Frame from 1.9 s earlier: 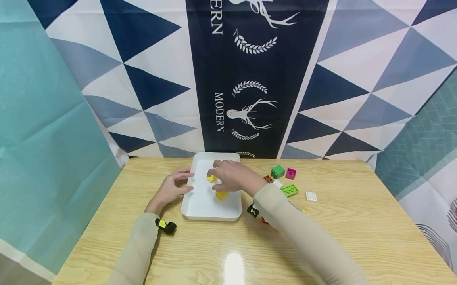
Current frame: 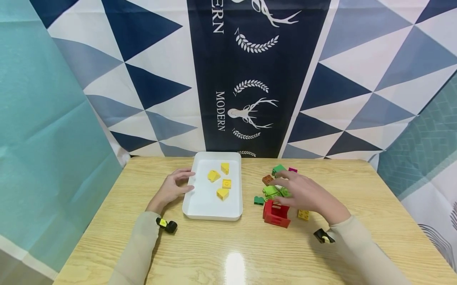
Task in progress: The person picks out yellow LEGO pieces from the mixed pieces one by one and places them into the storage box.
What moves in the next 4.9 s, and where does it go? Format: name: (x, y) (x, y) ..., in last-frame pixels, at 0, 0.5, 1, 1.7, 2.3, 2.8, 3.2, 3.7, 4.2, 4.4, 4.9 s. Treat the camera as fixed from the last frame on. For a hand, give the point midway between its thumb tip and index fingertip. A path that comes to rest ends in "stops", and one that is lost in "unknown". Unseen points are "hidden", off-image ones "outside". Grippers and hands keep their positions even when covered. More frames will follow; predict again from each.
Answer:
flat yellow LEGO plate: (303, 215) (303, 215) (303, 215) (300, 211) (300, 211) (298, 205) (296, 194) (293, 182) (291, 183) (289, 182) (286, 169)
right hand: (279, 193) (294, 199) (301, 211) (306, 217) (307, 217) (303, 212) (299, 200) (298, 185) (295, 185) (292, 183) (289, 172)

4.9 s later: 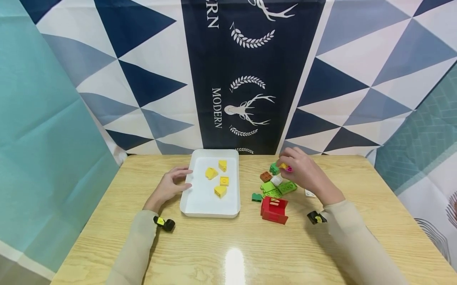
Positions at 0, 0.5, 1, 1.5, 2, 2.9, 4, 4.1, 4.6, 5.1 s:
flat yellow LEGO plate: (283, 166) (273, 166) (260, 165) (245, 164) (231, 167) (213, 174) (211, 181) (211, 181) (210, 182) (212, 186)
right hand: (287, 169) (276, 170) (261, 171) (247, 170) (234, 173) (218, 181) (216, 190) (216, 190) (214, 188) (208, 183)

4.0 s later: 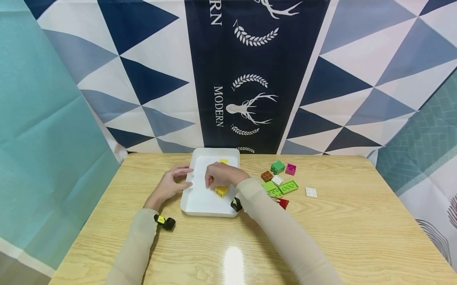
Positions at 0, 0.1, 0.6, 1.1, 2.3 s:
right hand: (217, 189) (217, 189) (215, 187) (209, 182) (229, 179)

